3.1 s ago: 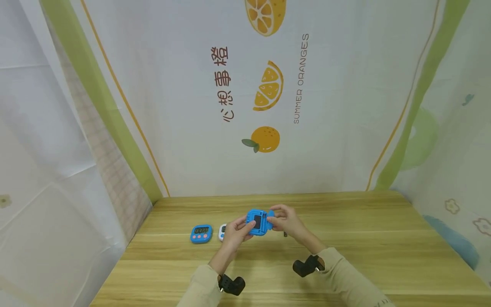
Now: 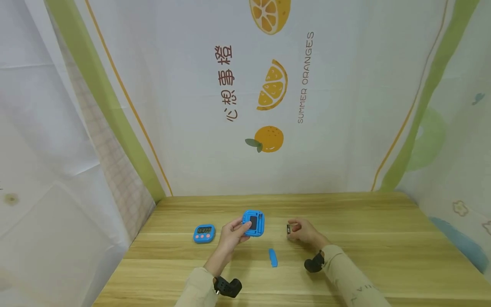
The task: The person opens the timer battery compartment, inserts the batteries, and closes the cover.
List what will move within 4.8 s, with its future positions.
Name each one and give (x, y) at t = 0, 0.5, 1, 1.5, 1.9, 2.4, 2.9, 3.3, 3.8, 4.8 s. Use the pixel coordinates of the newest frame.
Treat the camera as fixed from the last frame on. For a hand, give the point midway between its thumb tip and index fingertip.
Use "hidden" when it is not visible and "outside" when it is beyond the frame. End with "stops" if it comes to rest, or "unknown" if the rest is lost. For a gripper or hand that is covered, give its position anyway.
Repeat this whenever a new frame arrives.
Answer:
small black battery: (288, 229) (289, 229) (281, 225) (266, 220) (263, 224) (262, 225) (264, 223) (267, 223) (267, 224) (263, 225)
right hand: (285, 230) (285, 232) (276, 226) (262, 221) (259, 226) (259, 229) (261, 223) (261, 223) (261, 225) (270, 239)

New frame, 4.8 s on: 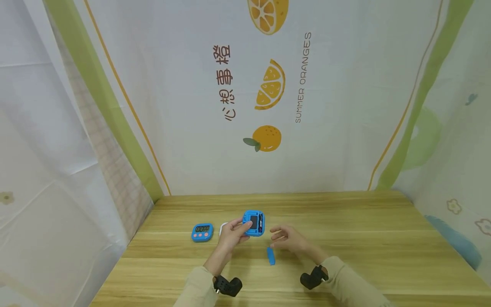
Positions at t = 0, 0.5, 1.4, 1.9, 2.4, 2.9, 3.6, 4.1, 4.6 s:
blue battery cover: (271, 256) (271, 256) (274, 254) (275, 251) (274, 231) (267, 223) (264, 225) stops
right hand: (267, 238) (266, 252) (269, 255) (270, 247) (272, 227) (264, 218) (260, 220) stops

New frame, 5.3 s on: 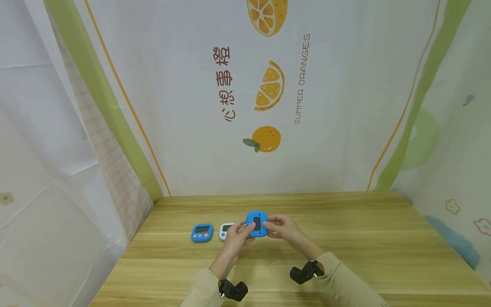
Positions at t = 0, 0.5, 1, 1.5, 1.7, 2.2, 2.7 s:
left hand: (248, 222) (246, 222) (250, 222) (248, 219) (251, 220) (255, 228) (255, 232)

